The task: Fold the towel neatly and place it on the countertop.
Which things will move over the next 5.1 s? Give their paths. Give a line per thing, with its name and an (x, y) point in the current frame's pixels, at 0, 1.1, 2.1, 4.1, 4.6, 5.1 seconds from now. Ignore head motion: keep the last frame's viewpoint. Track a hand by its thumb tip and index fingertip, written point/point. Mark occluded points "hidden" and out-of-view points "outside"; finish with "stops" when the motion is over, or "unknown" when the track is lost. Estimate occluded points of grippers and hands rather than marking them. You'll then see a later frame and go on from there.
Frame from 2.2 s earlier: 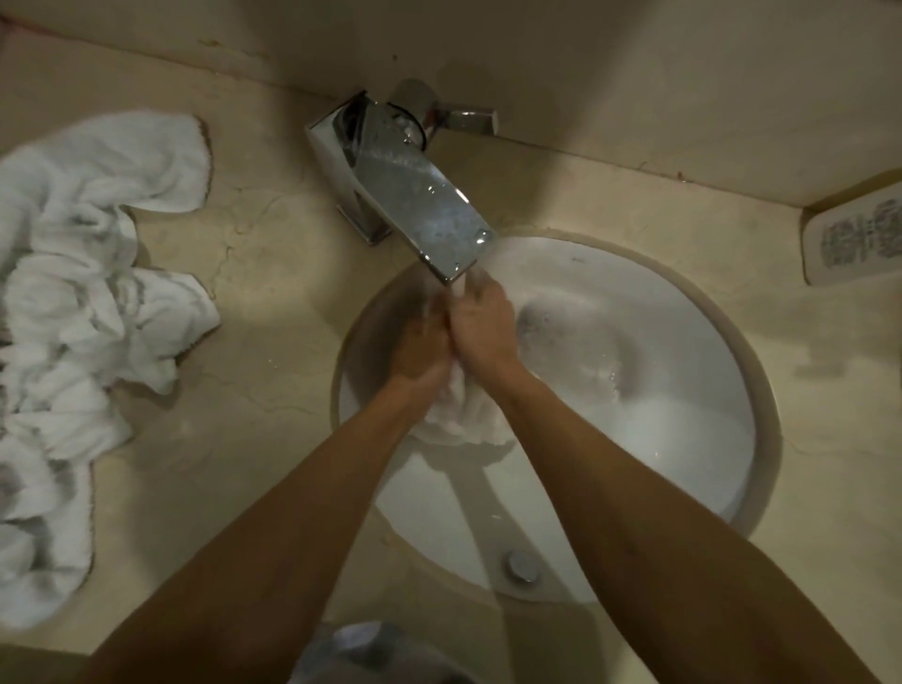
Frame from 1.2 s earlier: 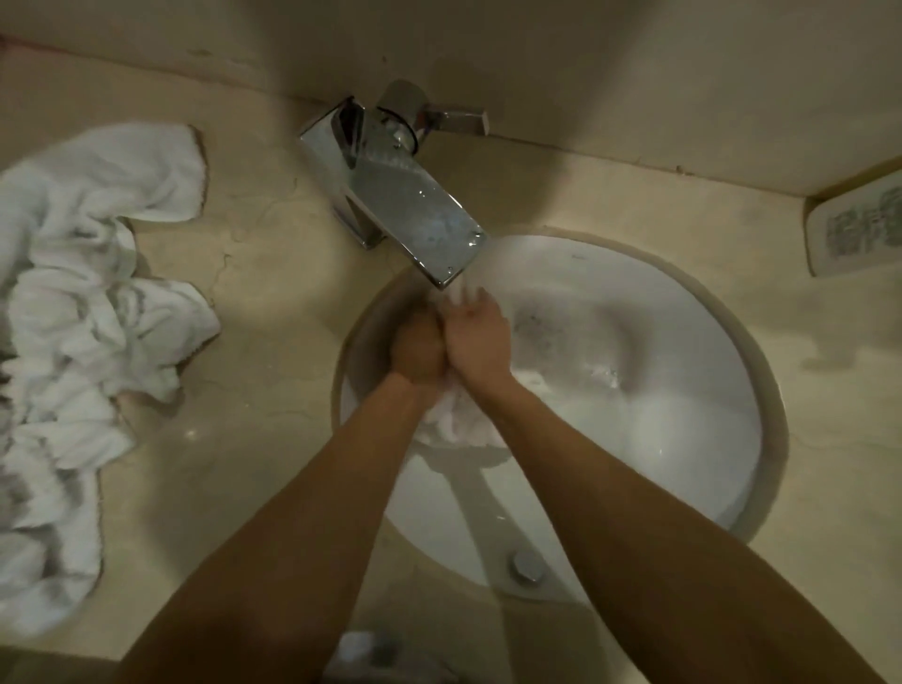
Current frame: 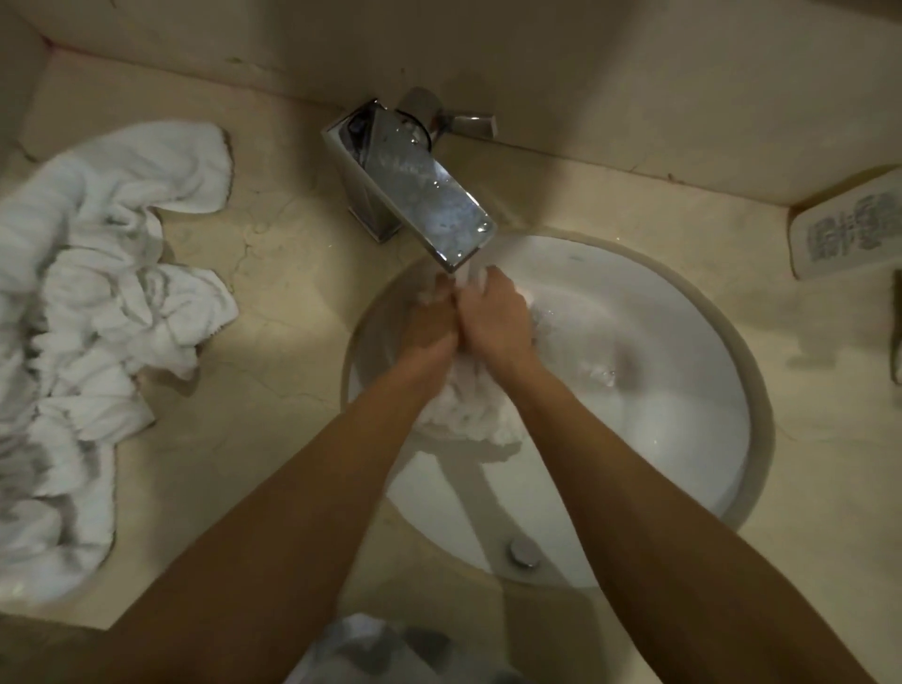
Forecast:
white towel with red flower emblem: (468, 396) (470, 403) (469, 390) (465, 376) (466, 384) (480, 352)
left hand: (453, 285)/(463, 291) (444, 312)/(448, 311) (459, 305)/(479, 323) (465, 288)/(465, 313) unknown
right hand: (466, 274)/(470, 279) (458, 292)/(451, 306) (460, 280)/(462, 296) (488, 278)/(463, 287) (462, 268)/(440, 288) (512, 263)/(486, 279)

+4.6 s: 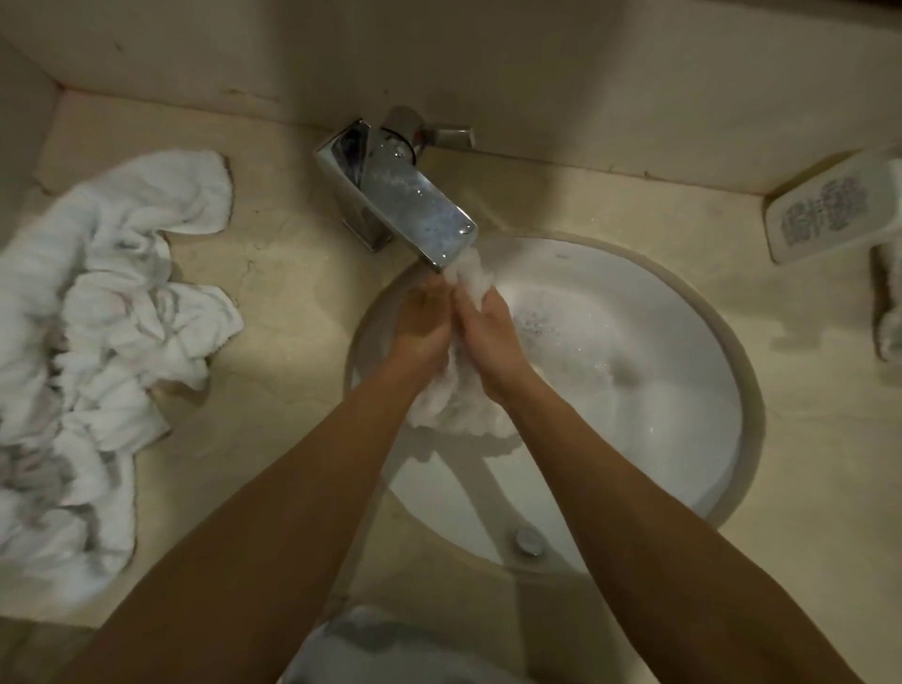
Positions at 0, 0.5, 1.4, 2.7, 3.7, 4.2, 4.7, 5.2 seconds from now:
white towel with red flower emblem: (462, 381) (475, 351) (472, 394) (496, 415) (468, 427) (455, 383) (470, 377) (452, 371)
right hand: (452, 270)/(433, 292) (500, 263)/(477, 281) (462, 265)/(458, 290) (758, 383)/(777, 399) (494, 350)/(494, 349) (428, 256)/(429, 288) (471, 257)/(460, 277) (452, 290)/(430, 312)

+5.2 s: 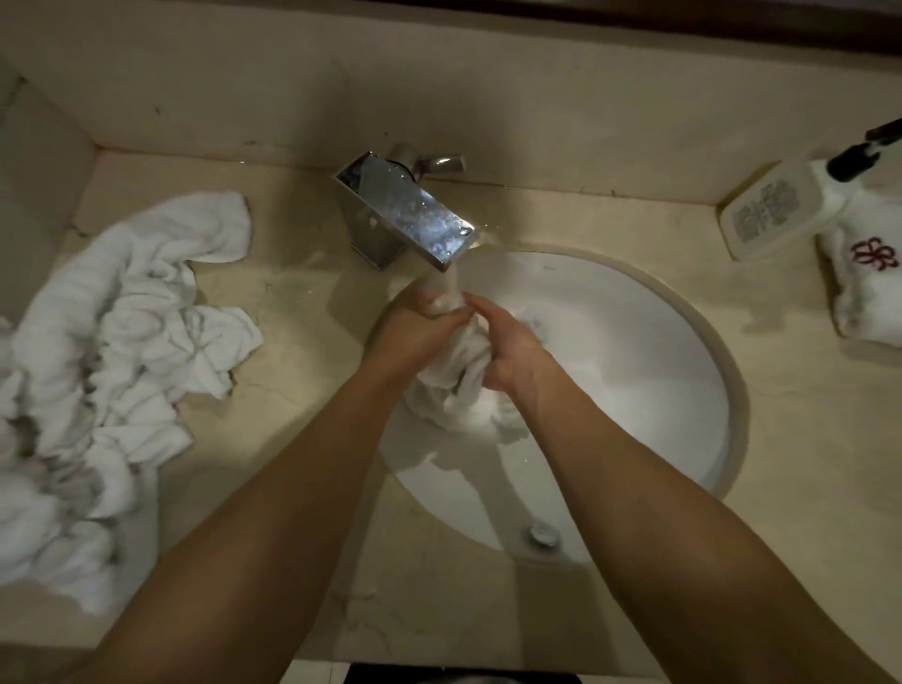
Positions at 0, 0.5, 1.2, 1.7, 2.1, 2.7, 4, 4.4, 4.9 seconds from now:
white towel with red flower emblem: (458, 371) (454, 376) (465, 394) (454, 380) (479, 362) (523, 362) (495, 337) (521, 327) (481, 332)
left hand: (476, 301)/(461, 308) (459, 309)/(456, 320) (405, 339)/(412, 323) (458, 386)/(466, 379) (420, 294)/(479, 340) (481, 275)/(491, 286) (487, 313)/(468, 291) (509, 336)/(491, 319) (483, 312)/(478, 302)

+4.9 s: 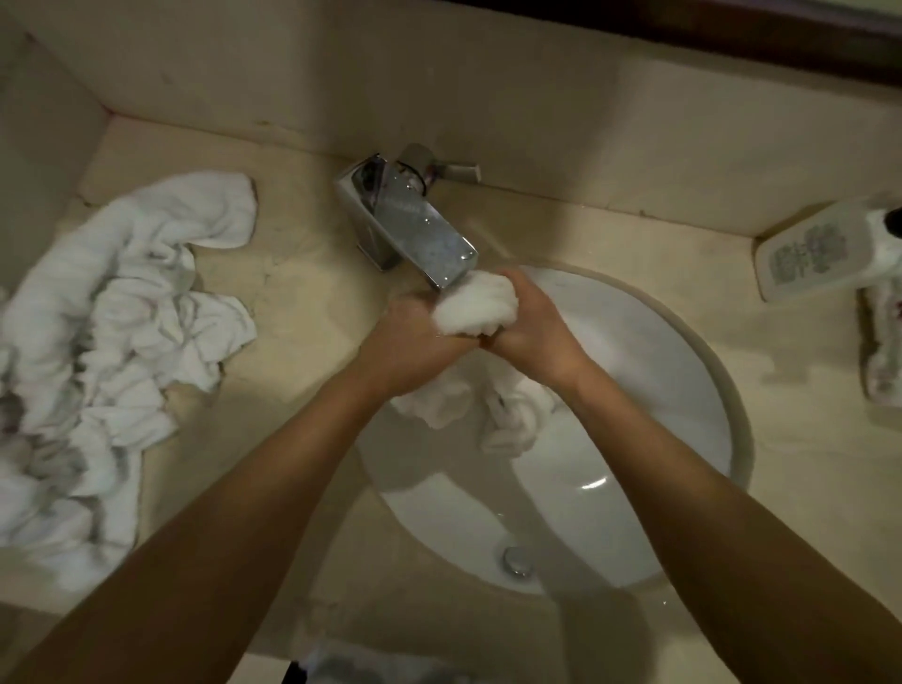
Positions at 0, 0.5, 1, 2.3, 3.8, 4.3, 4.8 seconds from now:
white towel with red flower emblem: (476, 355) (538, 354) (538, 310) (474, 372) (476, 349) (482, 361) (471, 364)
left hand: (480, 336)/(478, 323) (493, 398)/(479, 373) (535, 395)/(524, 351) (475, 388)/(470, 330) (431, 322)/(450, 325) unknown
right hand: (460, 335)/(469, 296) (558, 324)/(577, 289) (564, 271)/(560, 210) (495, 383)/(464, 372) (504, 339)/(507, 304) (500, 358)/(517, 342) (478, 343)/(492, 317)

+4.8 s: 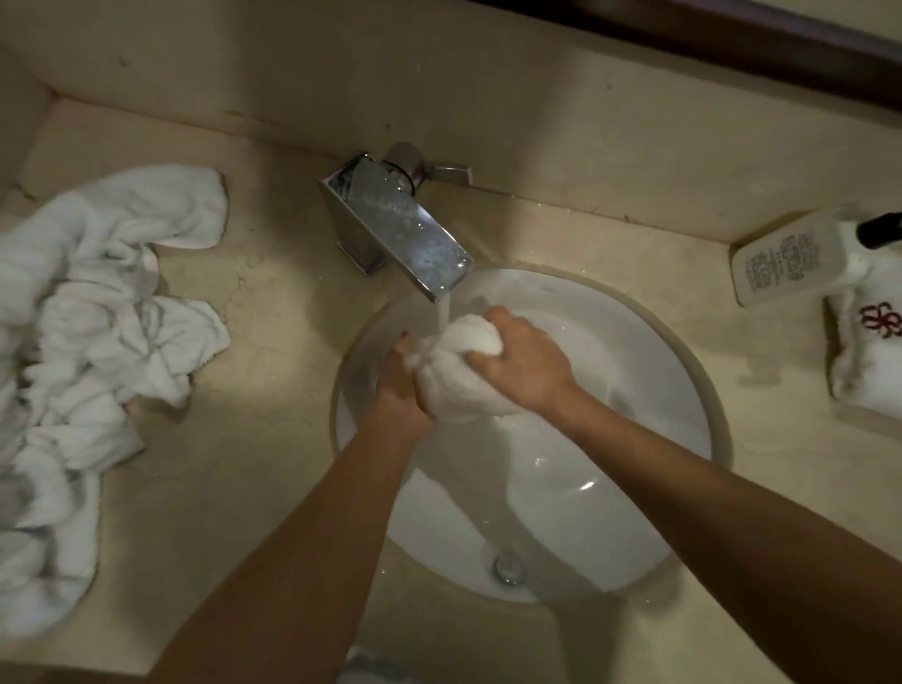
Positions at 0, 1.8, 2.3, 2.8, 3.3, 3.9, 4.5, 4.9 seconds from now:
white towel with red flower emblem: (458, 369) (533, 476) (495, 439) (489, 435) (529, 449) (488, 502) (513, 534) (495, 487)
left hand: (414, 342)/(443, 346) (545, 460)/(521, 398) (468, 401)/(482, 407) (486, 400)/(511, 419) (497, 455)/(494, 388) (432, 500)/(456, 448) (467, 513)/(407, 414) (485, 422)/(501, 354)

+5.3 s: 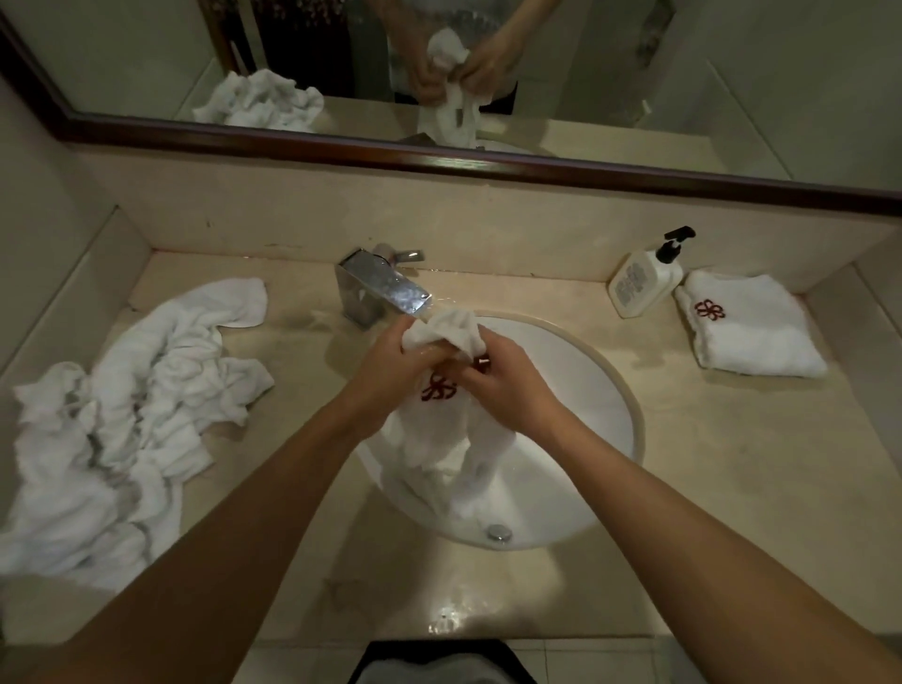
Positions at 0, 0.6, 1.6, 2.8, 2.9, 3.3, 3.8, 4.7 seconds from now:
white towel with red flower emblem: (448, 409) (426, 405) (450, 403) (422, 403) (420, 405) (425, 410) (425, 398) (432, 395)
left hand: (465, 343)/(450, 324) (411, 339)/(421, 340) (443, 371)/(421, 360) (402, 360)/(402, 360) (395, 368)/(405, 374) (397, 361)/(392, 366) (400, 370)/(398, 341) (393, 349)/(417, 335)
right hand: (446, 361)/(444, 342) (416, 365)/(414, 363) (481, 363)/(478, 370) (407, 335)/(412, 344) (397, 333)/(401, 347) (416, 344)/(405, 336) (423, 373)/(431, 371) (444, 372)/(466, 361)

